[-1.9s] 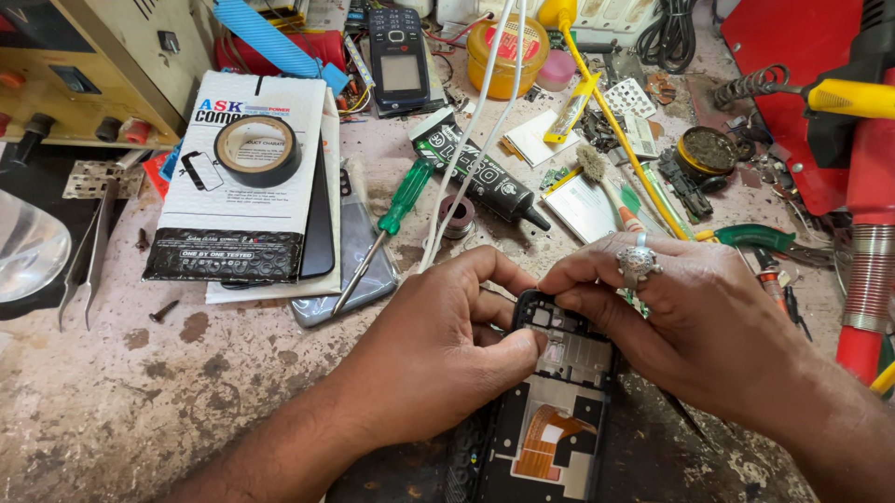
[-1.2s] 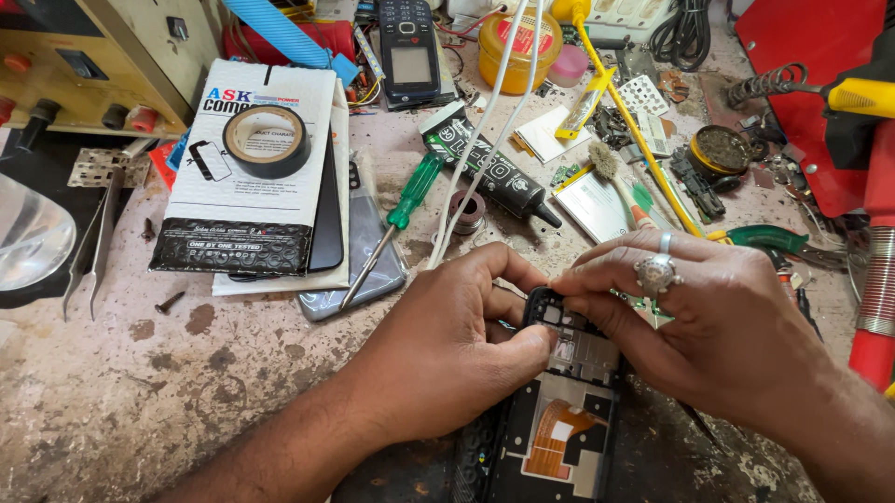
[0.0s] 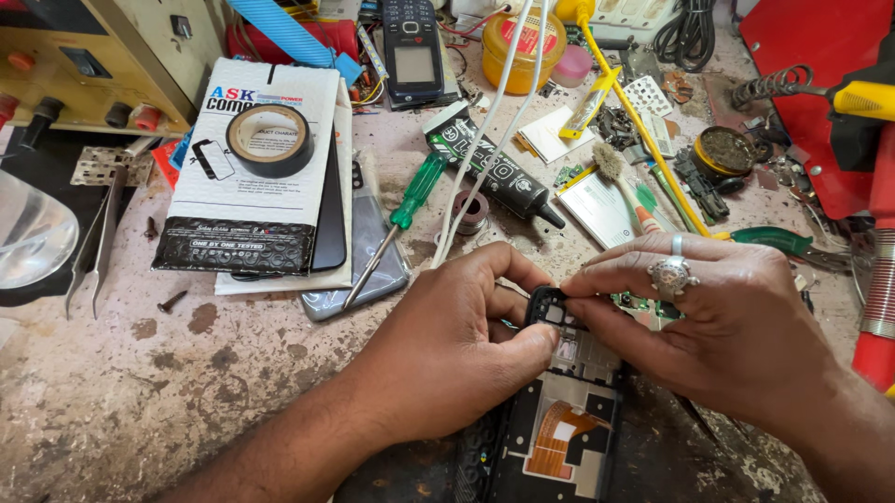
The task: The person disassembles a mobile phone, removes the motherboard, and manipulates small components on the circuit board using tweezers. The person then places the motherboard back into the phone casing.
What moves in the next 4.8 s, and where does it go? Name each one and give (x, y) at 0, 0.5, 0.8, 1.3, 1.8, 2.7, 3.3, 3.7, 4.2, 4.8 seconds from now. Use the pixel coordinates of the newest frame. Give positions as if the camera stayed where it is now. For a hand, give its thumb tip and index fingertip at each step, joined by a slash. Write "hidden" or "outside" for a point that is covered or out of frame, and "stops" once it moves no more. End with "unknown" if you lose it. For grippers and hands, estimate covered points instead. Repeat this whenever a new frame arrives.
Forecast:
black phone casing with orange flex cable: (562, 398) (562, 399) (561, 398) (559, 396) (556, 396) (548, 395) (539, 387) (540, 389) (533, 387) (542, 378)
left hand: (546, 340)/(542, 296) (549, 339)/(547, 296) (552, 337)/(564, 297) (551, 334)/(564, 294) (546, 337)/(560, 307) (534, 302)/(549, 304) (536, 299)/(550, 289) (532, 293)/(547, 290) (529, 295)/(545, 296) (529, 294)/(559, 283)
right hand: (583, 310)/(582, 284) (594, 327)/(585, 303) (591, 328)/(577, 302) (596, 312)/(593, 292) (579, 312)/(569, 291) (591, 318)/(588, 280) (588, 309)/(581, 287) (585, 314)/(580, 293) (581, 316)/(578, 296) (581, 308)/(554, 276)

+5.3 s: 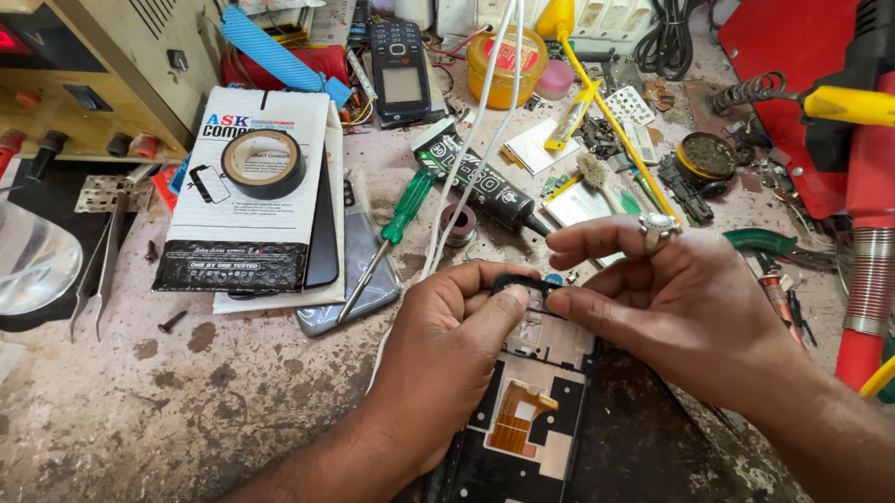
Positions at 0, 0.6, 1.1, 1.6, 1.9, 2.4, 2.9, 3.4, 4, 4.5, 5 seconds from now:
black phone casing with orange flex cable: (529, 386) (517, 395) (480, 390) (494, 392) (500, 392) (510, 391) (515, 389) (481, 395) (491, 392) (508, 392) (526, 393)
tiny black phone component: hidden hidden (557, 290) (561, 287) (583, 264) (601, 240) hidden hidden (519, 293) (530, 309) (616, 270)
left hand: (522, 296)/(544, 284) (514, 297)/(536, 295) (482, 288)/(478, 256) (478, 291)/(494, 258) (490, 304)/(502, 262) (517, 313)/(515, 266) (523, 314)/(522, 266) (480, 314)/(463, 278) (477, 324)/(479, 255) (508, 328)/(504, 243) (522, 335)/(522, 251)
right hand: (564, 308)/(556, 258) (571, 312)/(556, 276) (589, 275)/(586, 269) (569, 297)/(571, 277) (596, 263)/(581, 262) (625, 243)/(593, 229) (628, 255)/(594, 239) (571, 259)/(560, 241) (547, 310)/(527, 285) (564, 325)/(558, 299) (638, 270)/(619, 252)

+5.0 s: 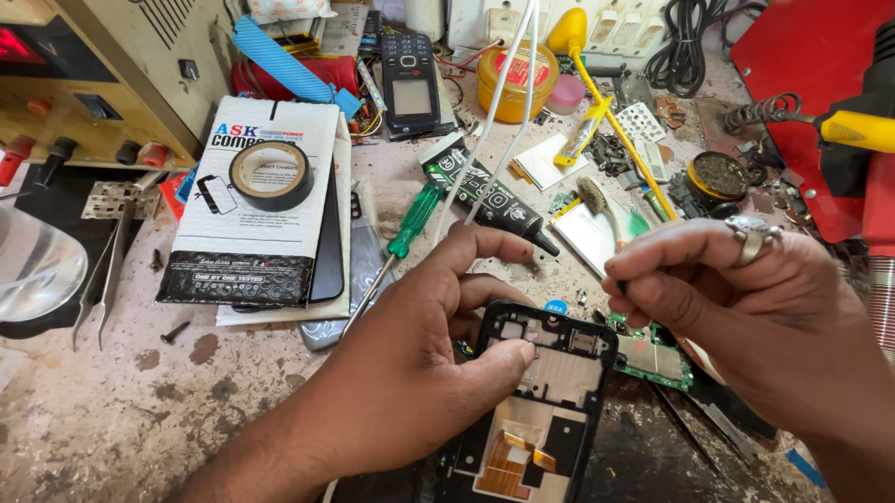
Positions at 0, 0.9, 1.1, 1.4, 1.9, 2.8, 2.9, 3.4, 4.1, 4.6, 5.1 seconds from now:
tiny black phone component: (622, 286) (615, 289) (612, 288) (608, 290) (604, 299) (607, 289) (605, 290) (595, 302) (555, 313) (569, 314) (565, 316)
left hand: (526, 353)/(529, 267) (529, 352)/(530, 264) (521, 353)/(521, 268) (528, 351)/(526, 264) (529, 351)/(530, 265) (527, 350)/(536, 265) (527, 352)/(536, 267) (531, 352)/(533, 259) (528, 353)/(524, 256) (534, 350)/(529, 253) (533, 345)/(522, 249)
right hand: (646, 288)/(626, 269) (638, 302)/(618, 276) (633, 312)/(609, 277) (624, 318)/(600, 276) (625, 308)/(608, 285) (629, 299)/(626, 281) (626, 303)/(621, 280) (620, 317)/(612, 298) (580, 328)/(577, 316) (597, 323)/(580, 313) (600, 342)/(586, 314)

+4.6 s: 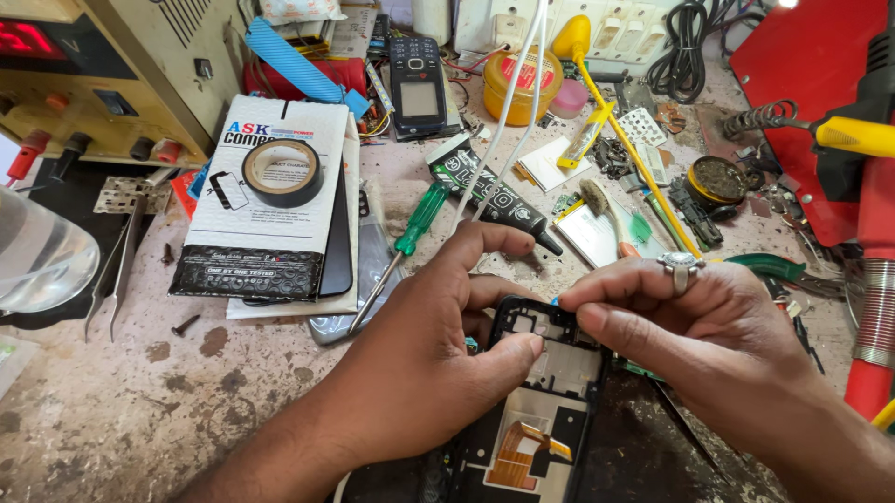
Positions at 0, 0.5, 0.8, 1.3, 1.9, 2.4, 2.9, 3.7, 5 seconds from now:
black phone casing with orange flex cable: (531, 408) (530, 405) (533, 407) (530, 401) (524, 394) (519, 398) (507, 403) (519, 398) (531, 398)
green phone motherboard: hidden hidden hidden hidden hidden hidden hidden (642, 341) (572, 335)
left hand: (538, 347)/(534, 252) (537, 342)/(526, 248) (533, 345)/(531, 254) (531, 340)/(526, 251) (528, 332)/(519, 250) (530, 323)/(531, 264) (525, 312)/(522, 258) (513, 338)/(517, 253) (503, 314)/(545, 275)
right hand: (598, 323)/(582, 313) (602, 340)/(589, 313) (578, 340)/(565, 311) (588, 346)/(574, 318) (590, 335)/(571, 305) (585, 317)/(558, 304) (577, 323)/(553, 292) (637, 387)/(641, 313) (555, 391)/(563, 278)

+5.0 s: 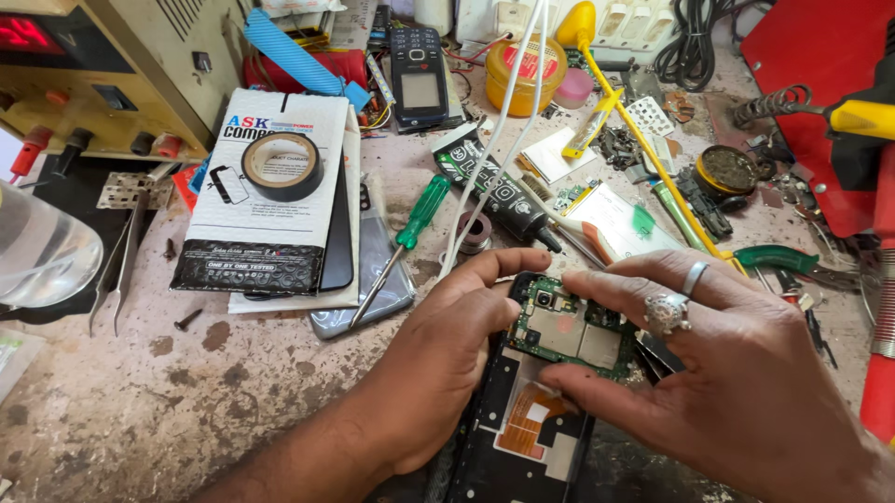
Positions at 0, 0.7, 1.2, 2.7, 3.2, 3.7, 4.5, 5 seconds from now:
black phone casing with orange flex cable: (534, 393) (539, 392) (542, 388) (537, 394) (535, 396) (530, 396) (521, 395) (516, 380)
green phone motherboard: (573, 328) (576, 332) (571, 320) (557, 327) (552, 330) (545, 330) (542, 322) (533, 304)
left hand: (505, 308)/(548, 268) (517, 333)/(563, 263) (526, 300)/(567, 272) (566, 353)/(569, 281) (561, 349)/(559, 282) (551, 341)/(555, 285) (548, 334)/(549, 275) (537, 318)/(533, 264)
right hand: (558, 385)/(566, 271) (586, 389)/(576, 281) (589, 388)/(592, 302) (577, 387)/(581, 318) (575, 394)/(572, 322) (627, 364)/(553, 314) (611, 355)/(571, 299) (609, 318)/(571, 272)

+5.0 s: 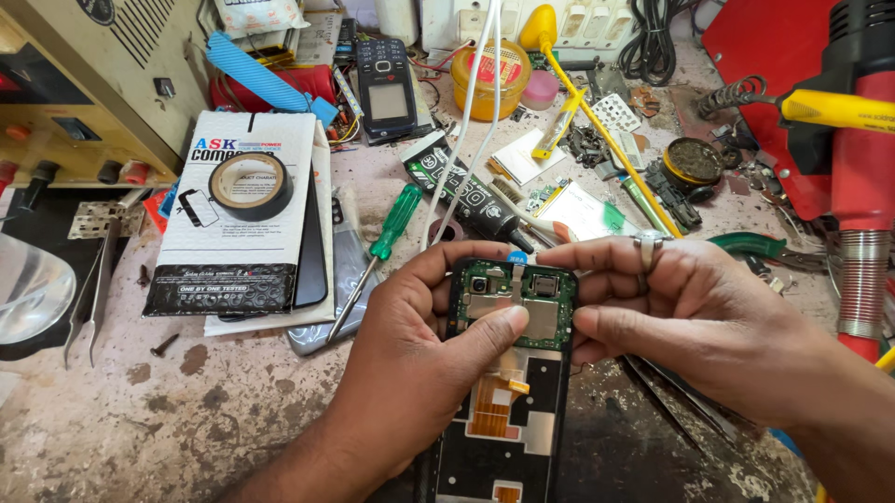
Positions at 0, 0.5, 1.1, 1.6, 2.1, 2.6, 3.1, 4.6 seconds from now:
black phone casing with orange flex cable: (502, 383) (501, 384) (503, 386) (503, 390) (503, 392) (510, 394) (511, 393) (521, 392)
green phone motherboard: (515, 306) (510, 307) (511, 311) (512, 313) (511, 316) (517, 318) (518, 316) (528, 320)
left hand: (518, 320)/(512, 267) (539, 332)/(507, 266) (535, 335)/(509, 280) (543, 338)/(514, 269) (541, 342)/(515, 259) (546, 346)/(521, 265) (545, 343)/(523, 267) (559, 343)/(528, 255)
right hand: (590, 315)/(552, 271) (593, 306)/(549, 280) (595, 306)/(567, 300) (579, 309)/(557, 282) (581, 304)/(548, 281) (589, 301)/(556, 284) (581, 297)/(550, 287) (581, 329)/(539, 287)

